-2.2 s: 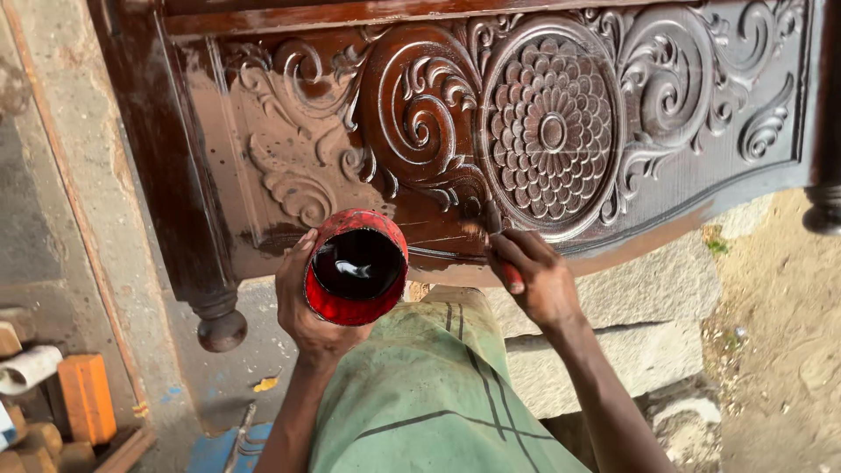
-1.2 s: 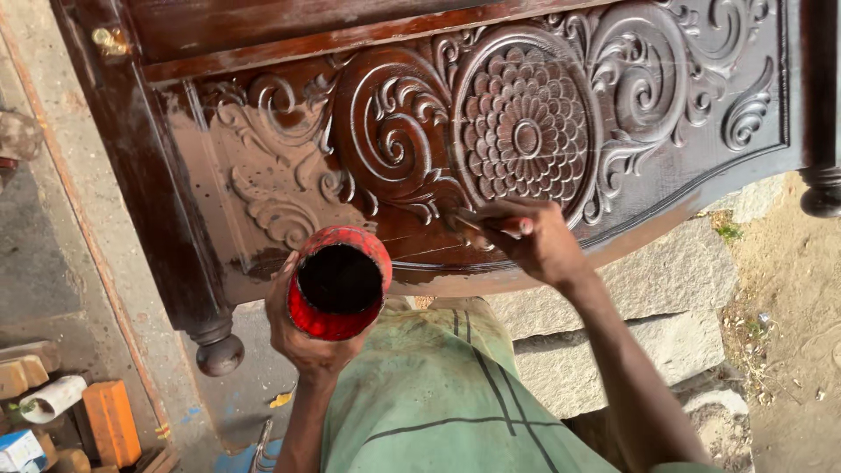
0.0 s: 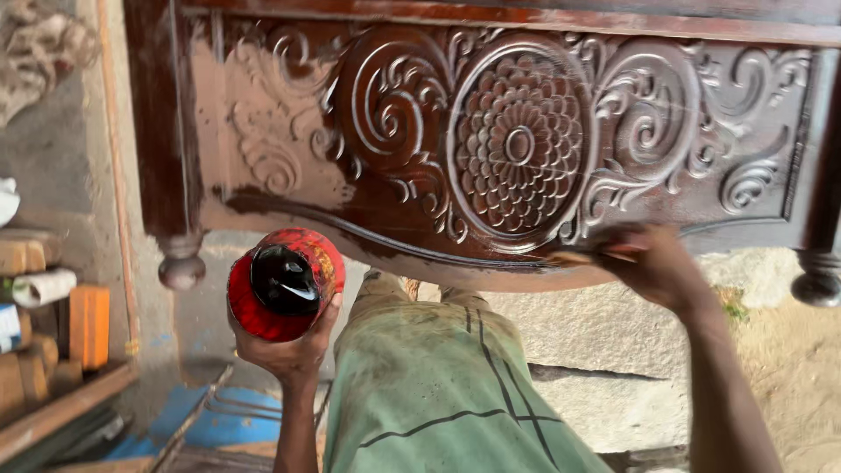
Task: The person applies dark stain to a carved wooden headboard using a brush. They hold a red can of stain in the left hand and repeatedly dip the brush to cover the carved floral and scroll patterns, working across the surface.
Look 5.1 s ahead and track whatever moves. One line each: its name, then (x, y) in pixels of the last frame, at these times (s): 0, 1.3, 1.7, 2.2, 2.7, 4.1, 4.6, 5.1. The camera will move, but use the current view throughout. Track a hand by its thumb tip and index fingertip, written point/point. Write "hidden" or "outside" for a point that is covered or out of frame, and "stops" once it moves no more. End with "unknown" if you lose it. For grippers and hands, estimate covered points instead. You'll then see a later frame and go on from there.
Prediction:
red stain can: (285, 285) (286, 265) (275, 249) (214, 277) (188, 288) (63, 191) stops
red-handled paintbrush: (594, 254) (286, 318) (237, 320) (332, 274) (330, 277) (316, 137) (306, 27) (295, 129)
left hand: (334, 298)/(248, 272) (311, 283)/(229, 242) (294, 285)/(220, 222) (250, 306)/(177, 240) (214, 320)/(149, 257) (108, 197)/(28, 189) (121, 202)/(24, 195) (116, 200)/(26, 194)
right hand: (593, 260)/(586, 249) (296, 339)/(292, 315) (255, 356)/(219, 321) (378, 290)/(395, 264) (360, 292)/(354, 282) (310, 129)/(318, 120) (309, 26)/(322, 17) (295, 124)/(294, 117)

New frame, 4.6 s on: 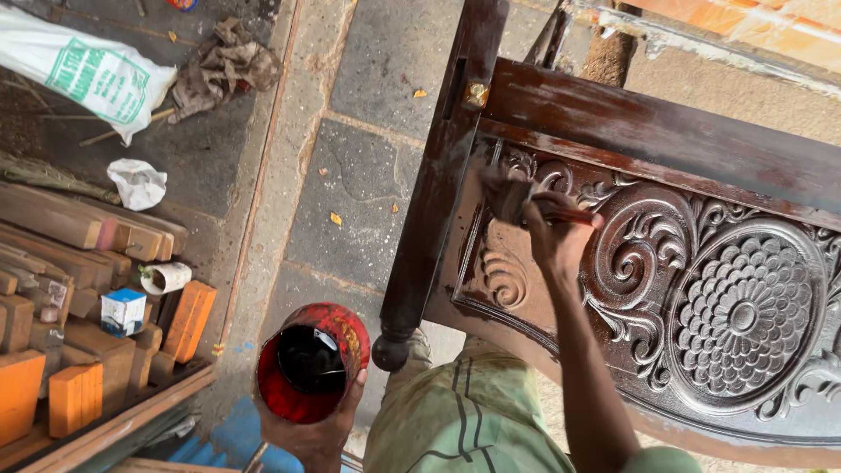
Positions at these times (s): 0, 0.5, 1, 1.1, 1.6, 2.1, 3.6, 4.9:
red stain can: (313, 363) (313, 366) (308, 371) (306, 372) (305, 374) (295, 371) (282, 370) (273, 371)
red-handled paintbrush: (532, 205) (503, 297) (521, 303) (543, 302) (514, 287) (527, 280) (438, 301) (463, 323)
left hand: (360, 373)/(274, 357) (363, 377)/(278, 357) (355, 382)/(268, 361) (352, 383)/(267, 361) (348, 389)/(262, 360) (340, 387)/(255, 357) (324, 389)/(237, 359) (317, 391)/(237, 355)
right hand: (539, 208)/(550, 199) (505, 294)/(502, 284) (528, 311)/(524, 300) (535, 304)/(531, 297) (502, 284)/(497, 273) (515, 280)/(521, 272) (438, 326)/(440, 304) (459, 335)/(461, 318)

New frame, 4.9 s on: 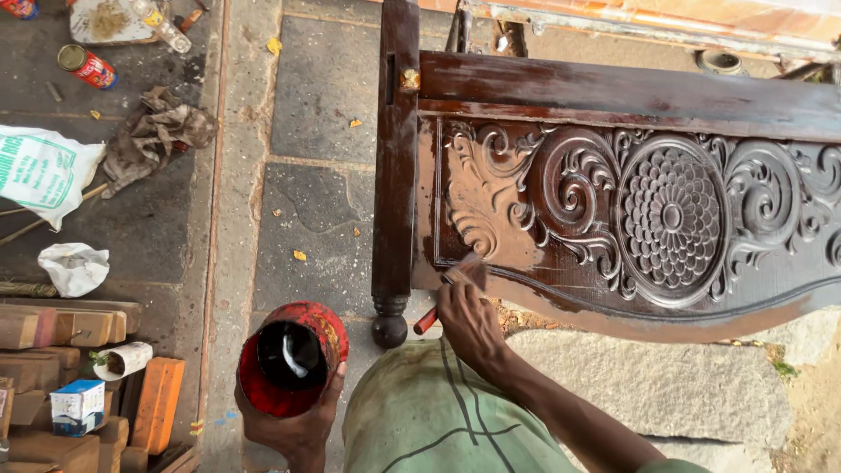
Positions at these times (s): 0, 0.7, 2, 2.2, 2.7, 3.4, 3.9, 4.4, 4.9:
red stain can: (293, 359) (301, 354) (327, 335) stops
red-handled paintbrush: (453, 288) (531, 262) (555, 272) (538, 259) (544, 239) (535, 250) (520, 230) (522, 262) (552, 276)
left hand: (340, 367)/(254, 352) (349, 363)/(264, 350) (370, 347)/(290, 321) (369, 345)/(289, 322) (369, 348)/(286, 322) (369, 348)/(285, 326) (367, 351)/(284, 328) stops
right hand: (454, 299)/(450, 284) (527, 265)/(520, 264) (542, 265)/(545, 256) (541, 262)/(534, 258) (533, 242)/(532, 234) (533, 251)/(528, 246) (516, 234)/(517, 226) (533, 280)/(520, 258) (545, 285)/(545, 268)

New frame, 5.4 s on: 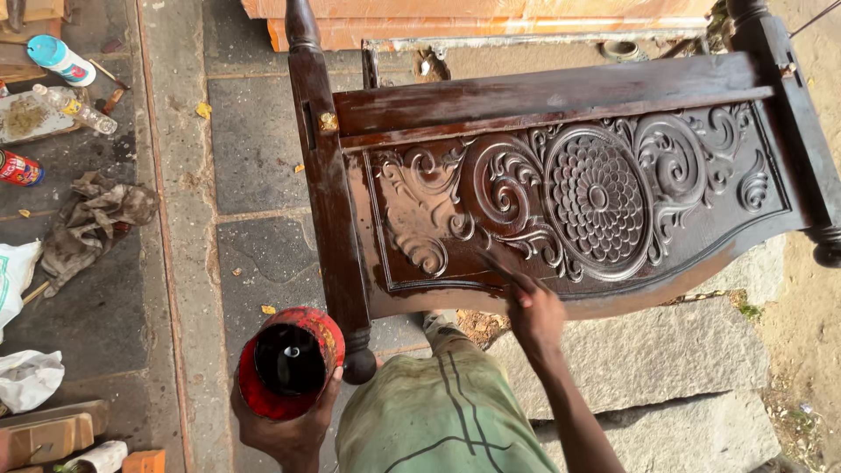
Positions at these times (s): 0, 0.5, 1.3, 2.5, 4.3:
red stain can: (290, 363) (297, 349) (326, 341) (335, 333) (418, 327)
red-handled paintbrush: (506, 273) (600, 283) (572, 240) (515, 205) hidden
left hand: (337, 372)/(249, 362) (343, 361)/(263, 345) (367, 356)/(290, 329) (375, 348)/(295, 326) (416, 305)/(342, 280)
right hand: (515, 283)/(513, 273) (604, 285)/(592, 274) (563, 242)/(559, 232) (520, 197)/(519, 198) outside

